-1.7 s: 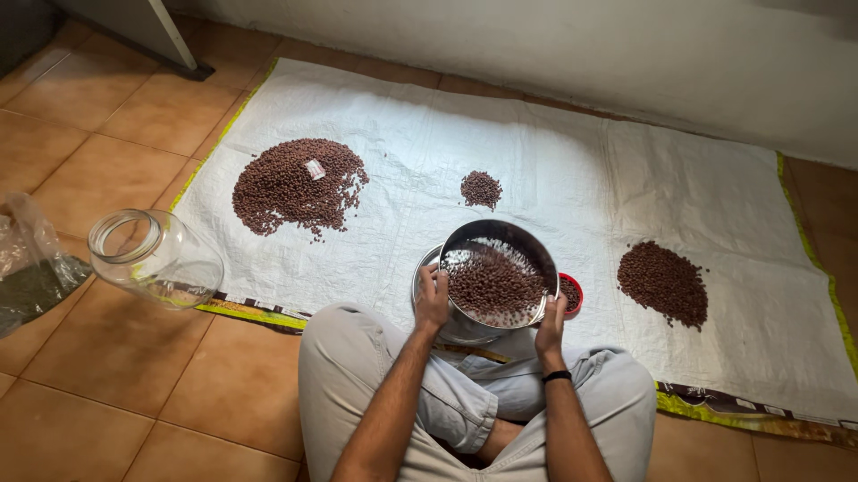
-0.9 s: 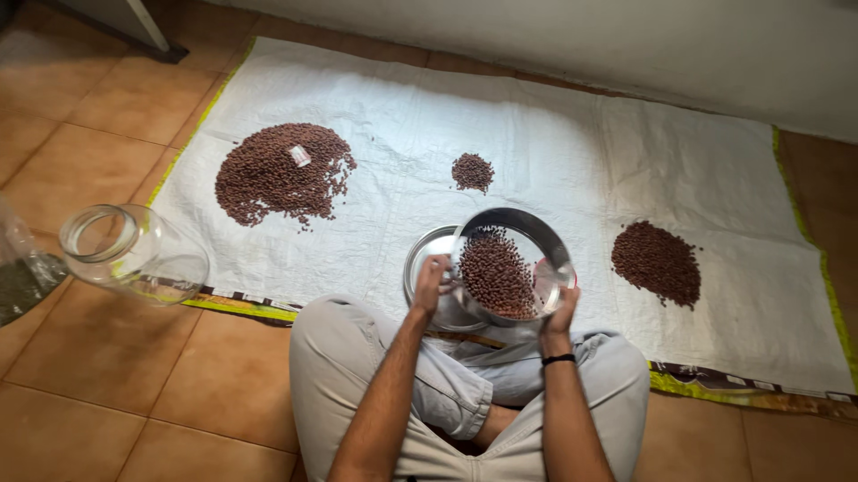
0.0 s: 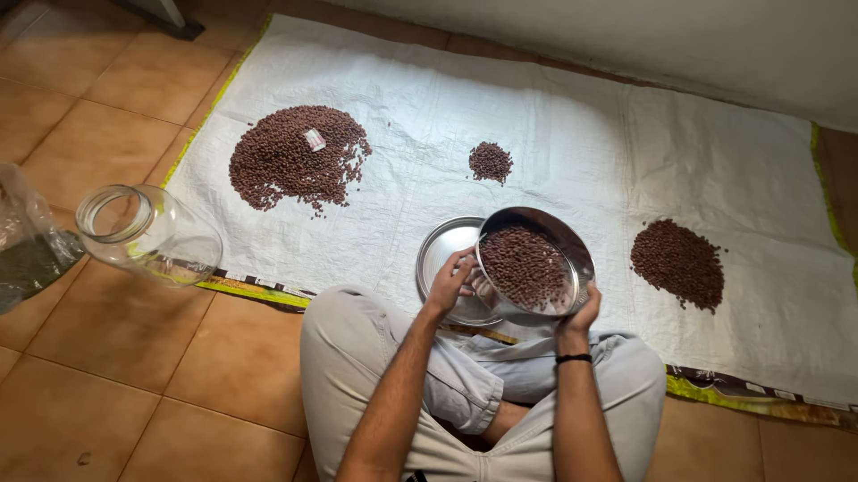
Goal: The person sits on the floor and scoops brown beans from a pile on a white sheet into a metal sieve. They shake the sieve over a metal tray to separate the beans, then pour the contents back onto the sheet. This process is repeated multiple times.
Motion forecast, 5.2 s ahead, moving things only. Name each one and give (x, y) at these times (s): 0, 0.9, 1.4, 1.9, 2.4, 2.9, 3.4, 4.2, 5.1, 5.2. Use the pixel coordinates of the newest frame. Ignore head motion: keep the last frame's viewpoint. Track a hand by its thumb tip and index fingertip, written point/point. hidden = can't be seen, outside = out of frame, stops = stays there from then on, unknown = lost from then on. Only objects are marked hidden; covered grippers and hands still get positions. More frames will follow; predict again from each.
round metal sieve: (534, 265) (503, 256) (506, 258) (511, 259) (521, 262) (518, 261) (513, 247) (502, 253) (493, 259) (508, 258)
batch of brown beans: (523, 266) (507, 250) (514, 252) (511, 254) (502, 253) (504, 250) (514, 219) (503, 237) (497, 268) (498, 263)
left hand: (462, 258)/(463, 248) (453, 258)/(441, 242) (453, 261)/(440, 244) (462, 260)/(450, 249) (452, 250)/(459, 252) (455, 253)/(454, 248) (458, 257)/(446, 232) (453, 261)/(440, 241) (451, 254)/(436, 234) (459, 254)/(447, 243)
right hand: (585, 280)/(566, 268) (564, 283)/(552, 277) (567, 283)/(554, 276) (568, 282)/(560, 280) (580, 277)/(567, 270) (578, 274)/(560, 267) (562, 287)/(568, 266) (557, 284)/(558, 269) (533, 290)/(551, 274) (556, 281)/(566, 271)

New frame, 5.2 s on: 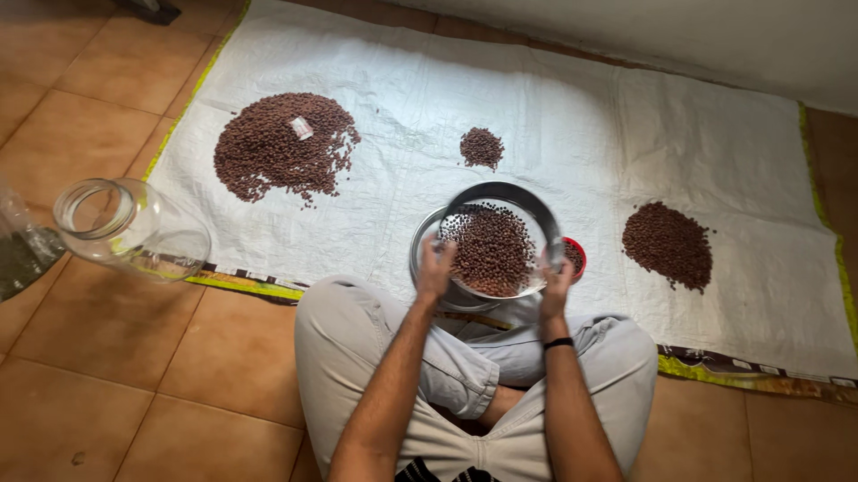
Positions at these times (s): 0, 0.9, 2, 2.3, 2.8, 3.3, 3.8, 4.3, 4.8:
round metal sieve: (499, 244) (478, 245) (480, 242) (499, 238) (506, 235) (508, 236) (497, 241) stops
batch of brown beans: (489, 249) (478, 251) (475, 231) (491, 226) (501, 222) (511, 217) (496, 239) (494, 248) (488, 263)
left hand: (449, 241)/(437, 230) (426, 234)/(418, 231) (439, 239)/(425, 230) (449, 246)/(436, 230) (449, 252)/(436, 228) (449, 251)/(437, 228) (448, 251)/(430, 231) (439, 261)/(429, 228) (441, 262)/(426, 237)
right hand: (548, 264)/(557, 254) (522, 266)/(530, 259) (540, 263)/(537, 262) (558, 258)/(553, 250) (557, 268)/(555, 253) (560, 270)/(554, 254) (549, 266)/(544, 256) (534, 276)/(547, 254) (535, 265)/(538, 256)

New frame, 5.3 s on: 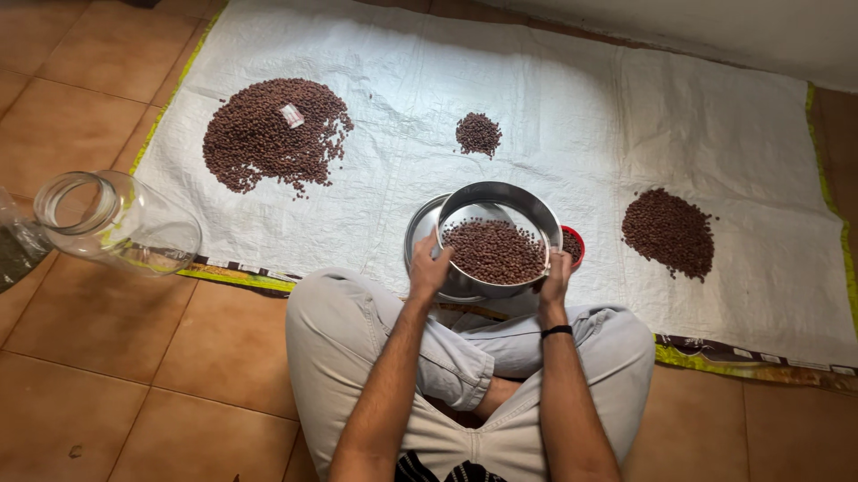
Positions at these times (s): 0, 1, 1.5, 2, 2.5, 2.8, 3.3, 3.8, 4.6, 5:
round metal sieve: (499, 238) (500, 237) (500, 237) (500, 236) (515, 238) (470, 228) (521, 237) (528, 234) (519, 227) (495, 228)
batch of brown beans: (493, 250) (494, 247) (493, 246) (493, 245) (506, 248) (482, 239) (518, 241) (504, 236) (515, 236) (476, 237)
left hand: (448, 246)/(432, 222) (455, 235)/(433, 220) (455, 236)/(432, 220) (455, 236)/(432, 219) (466, 242)/(448, 222) (406, 224)/(401, 216) (456, 236)/(456, 222) (459, 238)/(454, 225) (445, 230)/(451, 216) (432, 227)/(431, 225)
right hand: (554, 249)/(547, 252) (552, 252)/(550, 246) (549, 251)/(548, 246) (548, 252)/(548, 245) (566, 251)/(555, 244) (516, 255)/(524, 245) (576, 257)/(565, 248) (581, 256)/(577, 245) (574, 254)/(573, 241) (547, 255)/(557, 242)

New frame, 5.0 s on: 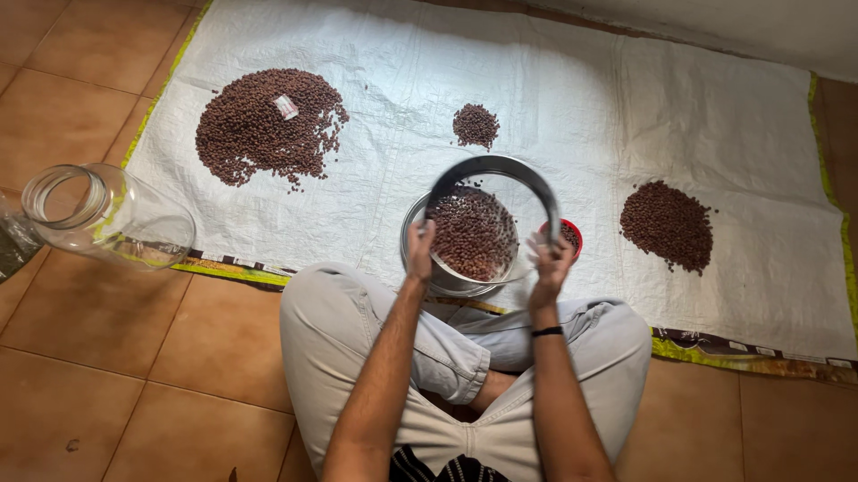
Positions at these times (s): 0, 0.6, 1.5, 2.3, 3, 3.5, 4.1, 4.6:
round metal sieve: (491, 224) (481, 224) (522, 232) (468, 226) (482, 223) (475, 225) (471, 226) (467, 230)
batch of brown beans: (472, 233) (470, 231) (503, 234) (474, 225) (465, 219) (461, 218) (456, 249) (453, 250)
left hand: (427, 224)/(427, 222) (417, 222)/(414, 222) (451, 234)/(454, 225) (411, 225)/(407, 224) (434, 240)/(419, 222) (424, 250)/(413, 227) (419, 250)/(409, 233) (417, 241)/(408, 241)
right hand: (543, 250)/(553, 237) (533, 248)/(543, 236) (576, 253)/(569, 249) (514, 254)/(525, 243) (520, 255)/(532, 235) (503, 259)/(527, 232) (514, 261)/(529, 239) (513, 260)/(530, 237)

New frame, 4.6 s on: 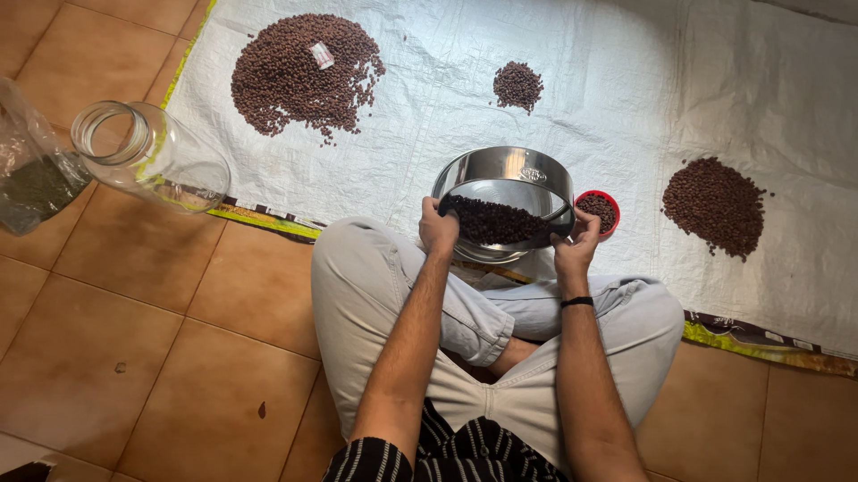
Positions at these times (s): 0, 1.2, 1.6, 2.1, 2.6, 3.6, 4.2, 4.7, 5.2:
round metal sieve: (504, 199) (487, 207) (503, 209) (491, 205) (503, 205) (525, 215) (509, 214) (531, 209) (489, 193)
batch of brown beans: (491, 221) (479, 236) (487, 238) (482, 235) (492, 244) stops
left hand: (451, 208)/(441, 208) (431, 209)/(423, 206) (439, 209)/(435, 207) (432, 202)/(427, 202) (439, 198)/(436, 202) (463, 198)/(453, 204) (452, 193)/(444, 198) (447, 189)/(462, 183) (425, 158)/(426, 166)
right hand: (550, 234)/(572, 212) (527, 238)/(552, 219) (553, 232)/(575, 217) (533, 232)/(559, 216) (551, 227)/(574, 220) (583, 218)/(594, 225) (569, 217)/(582, 223) (586, 217)/(601, 223) (535, 208)/(556, 198)

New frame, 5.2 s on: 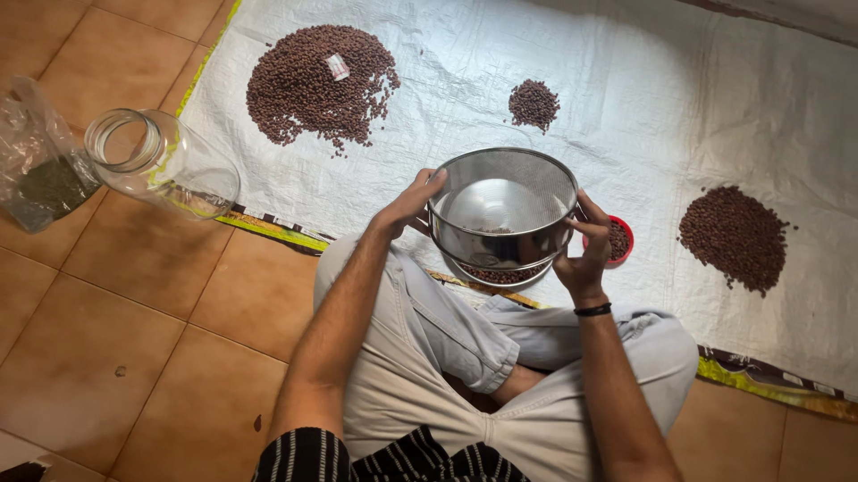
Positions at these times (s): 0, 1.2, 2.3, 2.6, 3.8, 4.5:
round metal sieve: (503, 209) (421, 132) (500, 240) hidden hidden hidden
round steel tray: (496, 233) (541, 216) (537, 228) (514, 236) (506, 239) (515, 236)
batch of brown beans: (497, 270) (524, 244) (510, 250) (492, 261) (487, 267) (480, 246)
left hand: (439, 171)/(440, 179) (369, 148)/(356, 137) (452, 204)/(461, 193) (447, 201)/(451, 201) (456, 210)/(433, 204) (465, 194)/(453, 196)
right hand: (549, 227)/(571, 218) (594, 238)/(611, 225) (578, 273)/(601, 261) (561, 275)/(582, 259) (564, 241)/(575, 227) (574, 248)/(584, 236)

